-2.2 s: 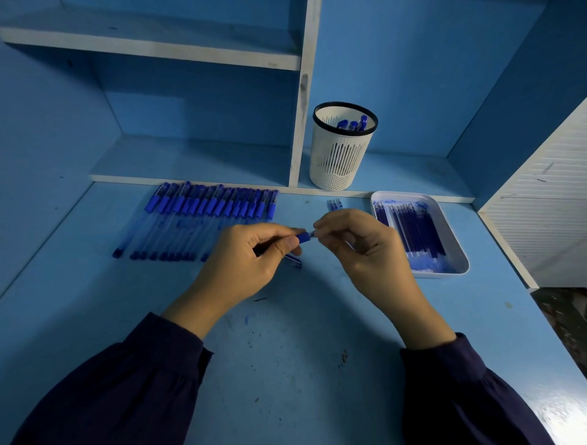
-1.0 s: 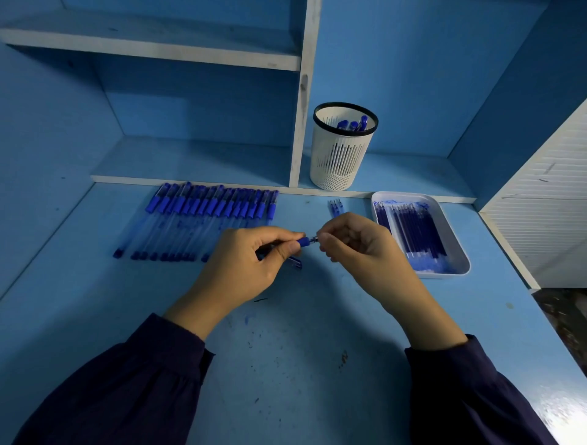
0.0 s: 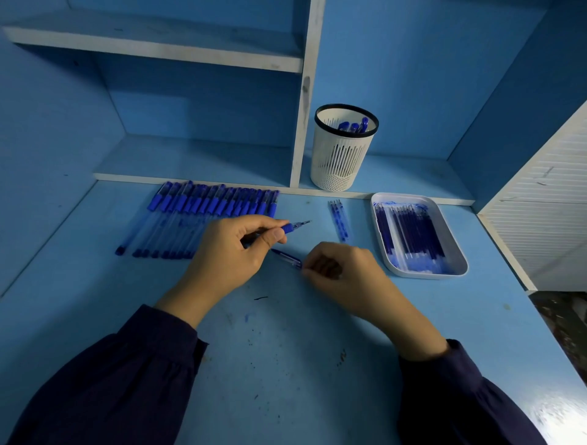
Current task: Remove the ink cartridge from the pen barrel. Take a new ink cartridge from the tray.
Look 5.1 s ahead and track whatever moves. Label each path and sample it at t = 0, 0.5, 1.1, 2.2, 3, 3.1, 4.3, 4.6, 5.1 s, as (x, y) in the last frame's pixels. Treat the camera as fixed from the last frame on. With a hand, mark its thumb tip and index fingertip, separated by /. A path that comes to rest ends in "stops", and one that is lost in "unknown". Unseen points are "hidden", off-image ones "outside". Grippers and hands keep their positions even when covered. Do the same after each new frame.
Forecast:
blue pen with clear barrel: (261, 235) (264, 238) (272, 240) (267, 225) (285, 228) (287, 228) (292, 234) stops
empty clear ink cartridge: (302, 224) (306, 225) (330, 217) (340, 220) (358, 218) stops
full dark blue ink cartridge: hidden hidden hidden hidden hidden hidden (397, 223) (373, 209) (364, 210)
left hand: (281, 231)/(290, 219) (284, 236)/(293, 223) (292, 236)/(300, 227) (280, 222)/(284, 212) (294, 227)/(297, 212) (297, 228)/(300, 211) (304, 235)/(307, 218) stops
right hand: (309, 272)/(307, 272) (316, 258)/(315, 252) (356, 213)/(356, 207) (339, 211)/(327, 200) (403, 218)/(394, 216) (406, 228)/(397, 225) (400, 223)/(392, 211) (372, 208)/(381, 204) (366, 208)/(374, 204)

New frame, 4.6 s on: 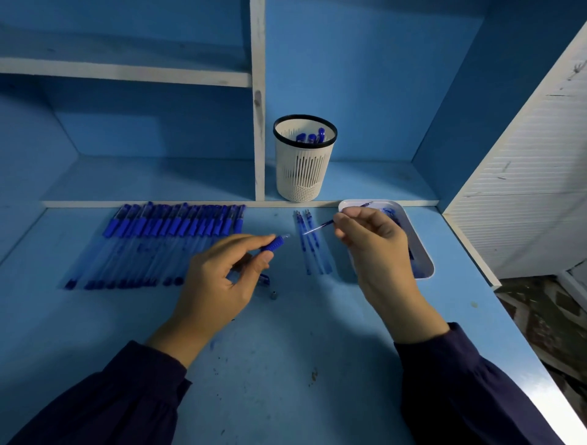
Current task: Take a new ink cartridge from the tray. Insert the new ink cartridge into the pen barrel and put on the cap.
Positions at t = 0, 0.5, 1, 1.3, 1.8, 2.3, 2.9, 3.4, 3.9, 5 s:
blue pen with clear barrel: (254, 251) (255, 255) (253, 257) (249, 257) (237, 258) (226, 253) (236, 263) stops
small metal pen cone: (273, 295) (273, 295) (273, 295) (273, 295) (273, 295) (272, 288) (283, 252) (284, 255) (288, 253) (288, 252)
full dark blue ink cartridge: (337, 219) (327, 221) (310, 222) (305, 228) (282, 242) (273, 235) hidden hidden hidden hidden
left hand: (267, 253)/(270, 234) (268, 253)/(273, 235) (266, 253)/(270, 235) (264, 254)/(267, 235) (254, 255)/(257, 239) (245, 249)/(247, 232) (254, 259)/(260, 243) (257, 262)/(262, 247) (256, 263)/(262, 248) (256, 257)/(262, 246)
right hand: (335, 218)/(343, 213) (328, 219)/(336, 214) (317, 227)/(319, 218) (322, 222)/(322, 206) (291, 244)/(284, 229) (276, 284)/(273, 282) (290, 257)/(287, 248) (287, 257)/(285, 254) (289, 259)/(287, 250) (287, 257)/(283, 250)

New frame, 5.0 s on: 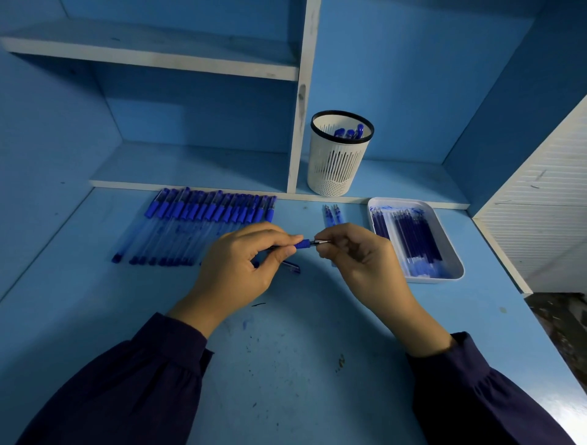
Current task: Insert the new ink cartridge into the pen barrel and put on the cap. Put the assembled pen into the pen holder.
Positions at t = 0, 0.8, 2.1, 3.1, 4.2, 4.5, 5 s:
blue pen with clear barrel: (273, 248) (255, 240) (275, 243) (372, 113) (364, 131) stops
blue pen cap: (291, 266) (312, 246) (319, 237) (397, 92) (366, 126) stops
small metal pen cone: (321, 242) (298, 233) hidden hidden hidden hidden hidden
blue pen with clear barrel: (269, 217) (269, 217) (269, 217) (269, 217) (269, 217) (271, 231) (286, 232)
left hand: (292, 244)/(297, 235) (273, 236)/(278, 231) (292, 243)/(295, 230) (246, 233)/(249, 210) stops
right hand: (320, 247)/(317, 240) (324, 240)/(313, 240) (320, 241)/(315, 228) (398, 95)/(404, 85) (270, 232)/(262, 222) (272, 237)/(277, 225) (293, 238)/(289, 224)

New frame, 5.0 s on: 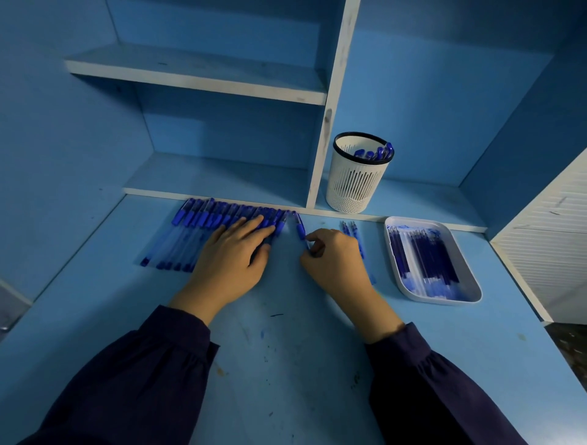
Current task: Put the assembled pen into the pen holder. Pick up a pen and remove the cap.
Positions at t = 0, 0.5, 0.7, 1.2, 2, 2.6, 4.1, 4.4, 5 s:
blue pen with clear barrel: (309, 246) (315, 232) (307, 243) (320, 260) (328, 269) (327, 273) (302, 264) stops
blue pen cap: (298, 220) (302, 189) (295, 197) (340, 234) (348, 249) (350, 248) (316, 273) stops
left hand: (266, 245)/(271, 223) (290, 229)/(286, 197) (300, 232)/(294, 202) (324, 260)/(329, 234) (332, 265)/(340, 245) (328, 267)/(342, 240) (312, 260)/(317, 247) stops
right hand: (311, 252)/(307, 238) (318, 246)/(316, 233) (312, 262)/(308, 246) (351, 237)/(352, 215) (355, 240)/(347, 238) (359, 235)/(350, 233) (332, 254)/(334, 260) (331, 260)/(331, 252) (330, 257)/(331, 259)

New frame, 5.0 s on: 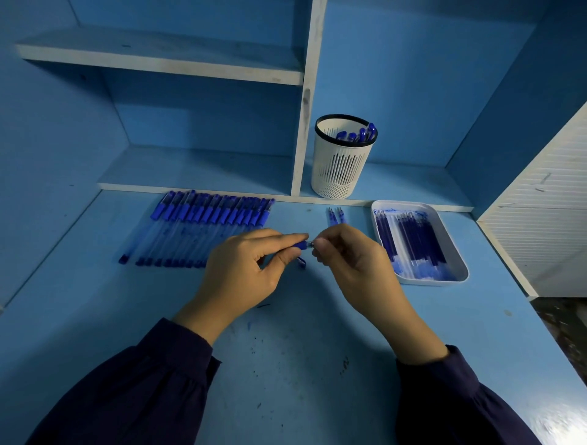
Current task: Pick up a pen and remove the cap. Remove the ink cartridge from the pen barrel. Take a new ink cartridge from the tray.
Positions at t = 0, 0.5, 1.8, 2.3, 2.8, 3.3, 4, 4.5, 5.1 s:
blue pen with clear barrel: (277, 252) (276, 252) (270, 244) (270, 243) (281, 248) (281, 246) (266, 230) (277, 237) (285, 241)
small metal pen cone: (314, 244) (318, 244) (301, 285) stops
empty clear ink cartridge: hidden hidden (311, 236) (324, 229) (336, 224) (378, 204) (325, 234) stops
left hand: (297, 246)/(303, 230) (297, 248)/(305, 231) (293, 241)/(297, 226) (292, 239)/(296, 225) (297, 241)/(302, 224) (300, 242)/(302, 225) (277, 227)/(275, 212) (289, 236)/(289, 221) (296, 243)/(298, 226)
right hand: (314, 243)/(316, 246) (311, 248)/(313, 243) (314, 261)/(315, 268) (356, 218)/(354, 221) (348, 229)/(344, 219) (393, 205)/(396, 191) (321, 218)/(318, 213) (399, 221)/(390, 216) (410, 242)/(394, 237)

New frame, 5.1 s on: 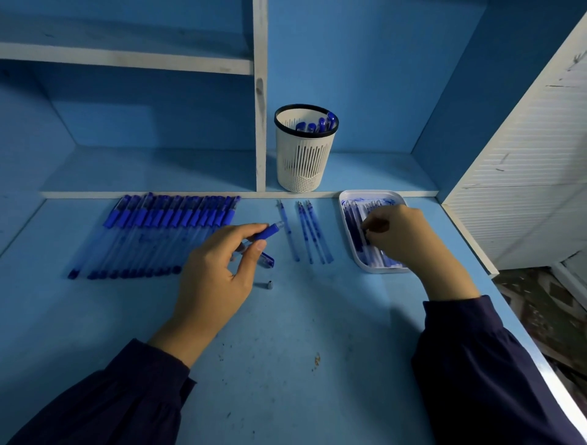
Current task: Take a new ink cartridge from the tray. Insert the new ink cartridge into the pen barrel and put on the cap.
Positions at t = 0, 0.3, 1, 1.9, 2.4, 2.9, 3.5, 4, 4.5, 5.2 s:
blue pen with clear barrel: (249, 240) (248, 240) (250, 242) (254, 248) (250, 246) (244, 246) (236, 238) (230, 233) (240, 241) (243, 243)
small metal pen cone: (269, 284) (269, 284) (269, 284) (269, 284) (269, 284) (269, 284) (269, 284) (270, 274) (283, 228) (282, 234)
full dark blue ink cartridge: hidden hidden (364, 222) (323, 208) (316, 203) (297, 216) (279, 219) (271, 215) hidden hidden
left hand: (260, 241)/(261, 224) (260, 240)/(262, 224) (264, 242)/(268, 226) (268, 248)/(274, 231) (264, 246)/(269, 228) (260, 242)/(265, 224) (250, 236)/(257, 218) (243, 232)/(250, 215) (253, 240)/(260, 223) (256, 242)/(264, 226)
right hand: (378, 231)/(362, 227) (374, 234)/(361, 233) (368, 227)/(357, 224) (319, 210)/(320, 206) (311, 210)/(318, 193) (314, 213)/(315, 208) (300, 219)/(298, 210) (279, 270)/(269, 269) (296, 230)/(288, 225) (286, 236)/(286, 234)

